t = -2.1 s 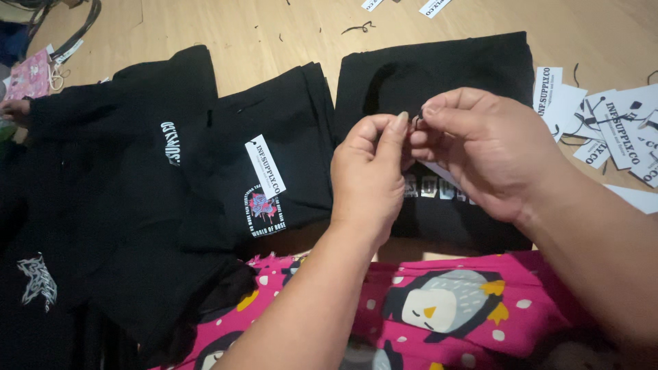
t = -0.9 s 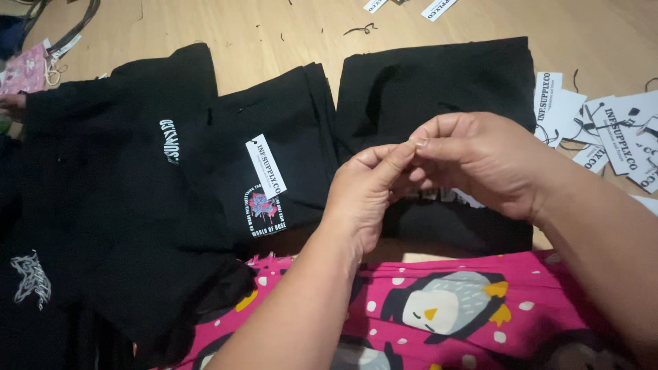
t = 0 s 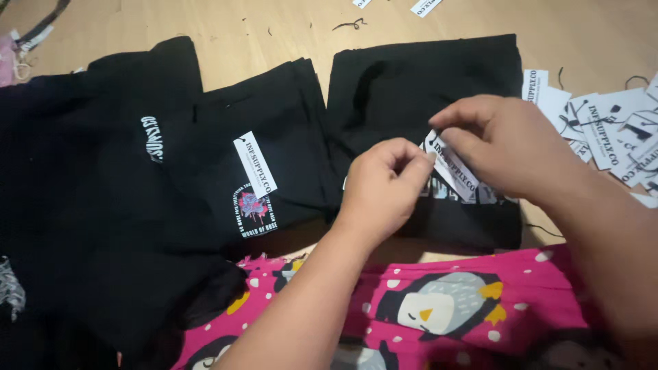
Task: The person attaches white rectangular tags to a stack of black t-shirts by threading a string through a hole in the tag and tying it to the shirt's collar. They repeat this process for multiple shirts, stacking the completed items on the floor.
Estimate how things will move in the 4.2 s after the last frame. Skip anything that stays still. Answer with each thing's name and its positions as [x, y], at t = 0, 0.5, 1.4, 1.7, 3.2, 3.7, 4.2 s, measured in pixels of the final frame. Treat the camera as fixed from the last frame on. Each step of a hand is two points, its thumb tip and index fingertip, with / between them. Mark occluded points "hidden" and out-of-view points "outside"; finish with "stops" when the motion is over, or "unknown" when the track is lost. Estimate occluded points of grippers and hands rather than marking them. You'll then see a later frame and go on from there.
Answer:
white tag with black string: [452, 169] [447, 151] [451, 126] stops
left hand: [430, 156]/[425, 176] [403, 140]/[402, 147] [355, 98]/[350, 109] [384, 102]/[396, 83] [409, 103]/[396, 104] [419, 123]/[388, 63] [375, 167]/[334, 137]
right hand: [455, 135]/[432, 131] [454, 127]/[448, 113] [496, 94]/[493, 86] [507, 86]/[480, 51] [469, 85]/[463, 85] [419, 103]/[439, 67] [460, 157]/[508, 127]

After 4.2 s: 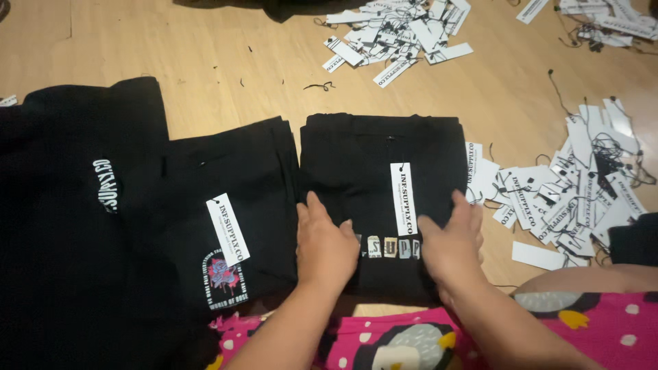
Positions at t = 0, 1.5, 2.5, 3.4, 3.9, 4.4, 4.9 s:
black t-shirt with cut-out letter print: [385, 206] [378, 214] [218, 216] [217, 235] [227, 232] stops
white tag with black string: [403, 198] [404, 210] [234, 209] [250, 214] stops
left hand: [345, 226]/[307, 194] [342, 214]/[310, 233] [134, 234]/[119, 235] [307, 245]/[266, 190] [444, 239]/[452, 202] [465, 224]/[463, 200] [479, 183]/[472, 186]
right hand: [420, 221]/[456, 195] [420, 225]/[437, 226] [272, 223]/[289, 181] [328, 244]/[329, 210] [457, 221]/[456, 190] [466, 211]/[461, 189] [495, 171]/[483, 155]

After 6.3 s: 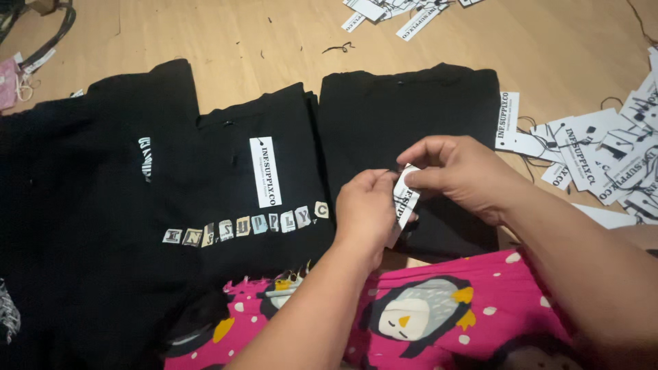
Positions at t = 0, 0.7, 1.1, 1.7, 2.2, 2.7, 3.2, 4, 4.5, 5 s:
white tag with black string: [405, 200] [412, 218] [423, 223] [466, 180] [472, 171] [468, 157] [437, 155] [458, 171] hidden hidden
left hand: [393, 178]/[404, 178] [387, 171]/[397, 179] [320, 151]/[334, 154] [351, 169]/[357, 179] [342, 155]/[351, 173] [414, 152]/[400, 139] [429, 147]/[433, 159] [405, 135]/[412, 151] [410, 154]/[409, 171] [389, 161]/[381, 191]
right hand: [404, 183]/[400, 163] [404, 185]/[397, 169] [406, 187]/[398, 178] [434, 126]/[428, 128] [455, 115]/[453, 105] [467, 103]/[474, 88] [445, 127]/[443, 97] [444, 142]/[430, 129] [414, 161]/[408, 163] [475, 120]/[479, 125]

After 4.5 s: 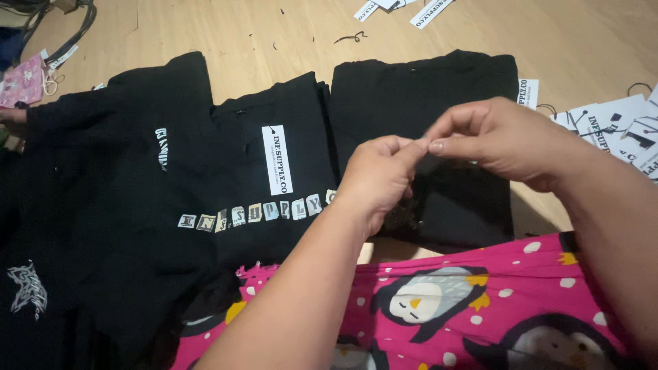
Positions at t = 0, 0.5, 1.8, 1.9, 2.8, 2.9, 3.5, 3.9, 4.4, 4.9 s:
black t-shirt with skeleton print: [424, 150] [424, 150] [424, 150] [424, 150] [424, 150] [422, 150] [424, 143] [427, 159] [426, 169] [425, 169]
white tag with black string: hidden hidden [493, 178] [496, 176] [551, 161] [543, 164] [497, 182] hidden hidden hidden
left hand: [426, 140]/[425, 158] [404, 148]/[395, 178] [431, 132]/[431, 117] [442, 136]/[432, 113] [442, 88]/[423, 72] [433, 86]/[423, 82] [412, 72]/[409, 86] [420, 143]/[420, 139] [428, 168]/[420, 170] [438, 149]/[437, 154]
right hand: [430, 148]/[424, 150] [494, 105]/[498, 111] [456, 124]/[455, 134] [464, 120]/[460, 125] [464, 129]/[464, 125] [467, 129]/[463, 127] [468, 114]/[463, 115] [454, 127]/[448, 133] [455, 163]/[456, 171] [456, 174]/[470, 184]

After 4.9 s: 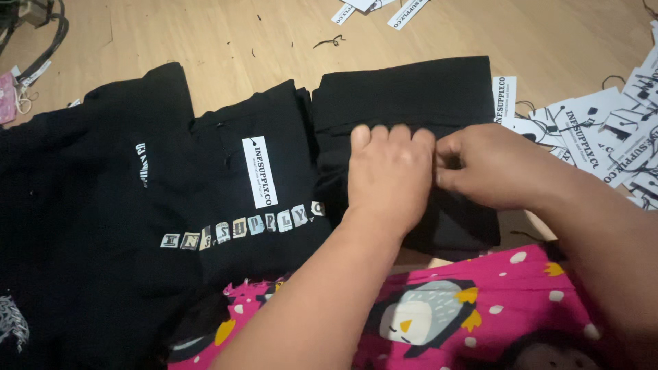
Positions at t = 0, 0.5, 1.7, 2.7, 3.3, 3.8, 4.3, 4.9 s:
left hand: [420, 152]/[420, 157] [426, 168]/[427, 173] [407, 165]/[403, 143] [399, 167]/[408, 152] [409, 172]/[408, 156] [410, 167]/[406, 159] [394, 157]/[399, 152] [400, 163]/[398, 157]
right hand: [441, 176]/[454, 185] [448, 175]/[449, 184] [415, 170]/[413, 176] [420, 165]/[415, 161] [434, 153]/[427, 153] [426, 157]/[420, 160] [407, 162]/[404, 167] [412, 161]/[405, 164]

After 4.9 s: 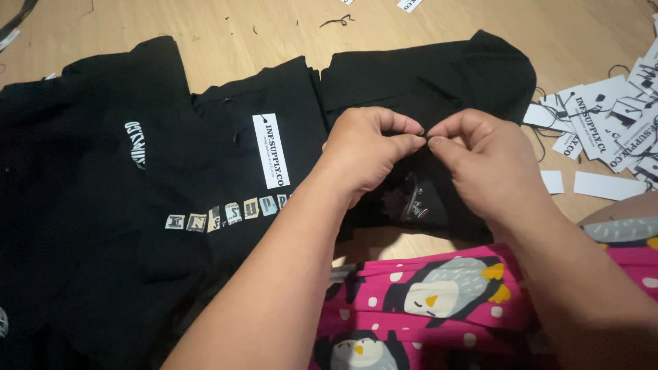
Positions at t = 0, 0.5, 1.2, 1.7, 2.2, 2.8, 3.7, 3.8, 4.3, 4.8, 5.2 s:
left hand: [423, 140]/[419, 135] [443, 151]/[421, 134] [425, 148]/[416, 136] [425, 150]/[416, 136] [419, 147]/[414, 135] [421, 152]/[413, 129] [428, 145]/[414, 141] [431, 137]/[414, 142] [420, 153]/[404, 136] [425, 157]/[415, 138] [430, 133]/[424, 144]
right hand: [434, 139]/[427, 142] [435, 137]/[429, 136] [431, 143]/[421, 146] [436, 145]/[424, 144] [424, 144]/[414, 139] [423, 145]/[415, 145] [431, 132]/[423, 133] [427, 135]/[421, 136] [428, 151]/[416, 136] [425, 153]/[417, 147] [431, 136]/[429, 141]

